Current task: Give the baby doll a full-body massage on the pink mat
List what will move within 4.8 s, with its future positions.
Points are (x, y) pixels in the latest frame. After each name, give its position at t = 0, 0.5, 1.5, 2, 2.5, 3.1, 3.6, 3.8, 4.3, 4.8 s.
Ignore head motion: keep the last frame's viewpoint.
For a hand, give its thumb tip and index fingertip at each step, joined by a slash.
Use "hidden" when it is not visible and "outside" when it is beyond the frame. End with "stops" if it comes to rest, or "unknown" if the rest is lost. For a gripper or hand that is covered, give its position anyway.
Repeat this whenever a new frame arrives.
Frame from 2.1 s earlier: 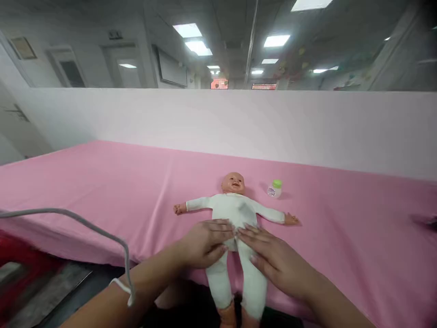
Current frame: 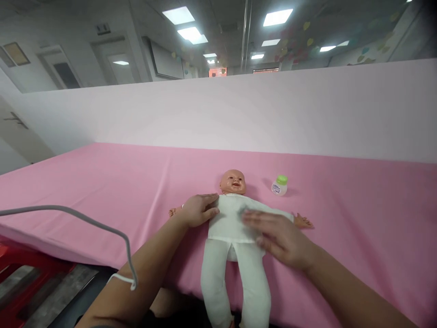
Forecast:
left hand: (219, 212)/(221, 198) (221, 237)/(223, 199) (246, 272)/(257, 236) (238, 216)/(239, 200) (225, 207)/(224, 196) (229, 208)/(228, 194) (240, 268)/(246, 228) (236, 285)/(255, 257) (239, 218)/(243, 204) (228, 208)/(227, 197)
right hand: (254, 242)/(239, 222) (238, 249)/(230, 211) (249, 221)/(248, 203) (247, 219)/(247, 202) (240, 256)/(226, 241) (241, 216)/(243, 198) (250, 217)/(246, 206) (251, 217)/(247, 204) (252, 218)/(247, 205) (255, 222)/(249, 202)

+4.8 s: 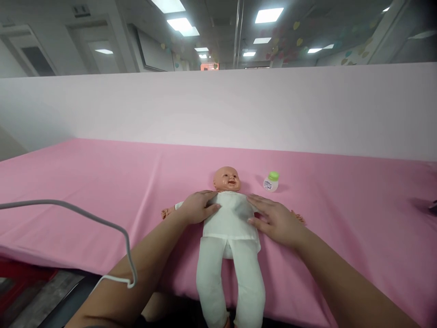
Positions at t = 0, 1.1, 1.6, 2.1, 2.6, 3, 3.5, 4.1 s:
left hand: (221, 205)/(220, 194) (220, 205)/(219, 192) (175, 216)/(180, 206) (178, 201)/(177, 194) (178, 194)/(177, 191) stops
right hand: (248, 218)/(242, 199) (251, 214)/(255, 196) (293, 225)/(292, 219) (289, 214)/(292, 214) unknown

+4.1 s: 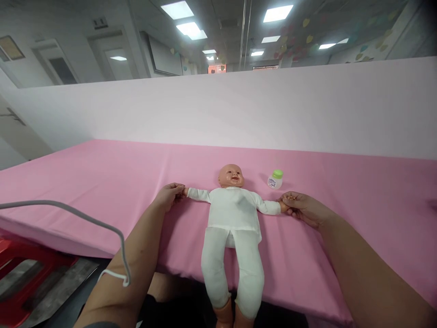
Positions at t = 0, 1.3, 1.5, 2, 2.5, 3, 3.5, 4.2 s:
right hand: (282, 199)/(282, 203) (284, 193)/(279, 196) (284, 196)/(279, 195) (284, 197)/(281, 197) (284, 197)/(282, 194) (284, 201)/(283, 199) (287, 192)/(287, 193) (284, 188)/(285, 189)

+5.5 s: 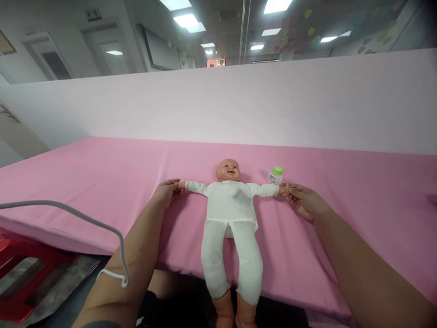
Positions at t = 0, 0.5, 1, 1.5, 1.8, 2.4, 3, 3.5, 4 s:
left hand: (179, 185)/(180, 181) (183, 182)/(181, 183) (181, 186)/(181, 181) (185, 187)/(182, 184) (183, 184)/(181, 185) (195, 180)/(192, 177) (226, 205)/(229, 200) (191, 179)/(191, 176) (178, 183)/(182, 183)
right hand: (286, 188)/(284, 184) (286, 186)/(284, 187) (286, 187)/(284, 184) (283, 192)/(282, 188) (283, 188)/(282, 189) (274, 181)/(273, 179) (238, 213)/(230, 205) (270, 183)/(269, 187) (290, 187)/(287, 184)

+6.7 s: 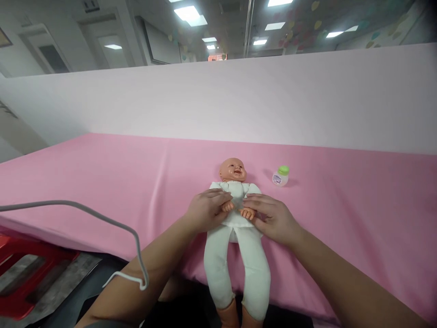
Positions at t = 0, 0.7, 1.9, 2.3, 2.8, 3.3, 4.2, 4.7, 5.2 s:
left hand: (228, 210)/(236, 201) (188, 173)/(191, 177) (222, 198)/(223, 189) (228, 207)/(231, 197) (221, 196)/(223, 188) (184, 174)/(186, 180) (217, 192)/(217, 184) (229, 207)/(233, 198) (186, 174)/(189, 178)

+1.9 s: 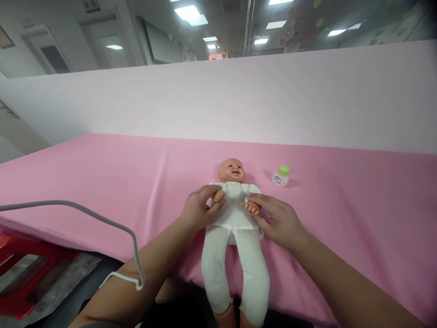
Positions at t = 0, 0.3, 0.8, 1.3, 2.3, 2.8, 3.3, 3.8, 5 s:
left hand: (221, 199)/(222, 190) (227, 208)/(231, 198) (220, 197)/(222, 189) (183, 175)/(185, 180) (215, 193)/(216, 185) (228, 208)/(232, 200) (185, 175)/(188, 179) (180, 178)/(182, 182) (222, 201)/(225, 191)
right hand: (253, 210)/(246, 200) (248, 221)/(235, 216) (255, 208)/(246, 199) (287, 185)/(289, 189) (269, 192)/(272, 181) (248, 216)/(234, 209) unknown

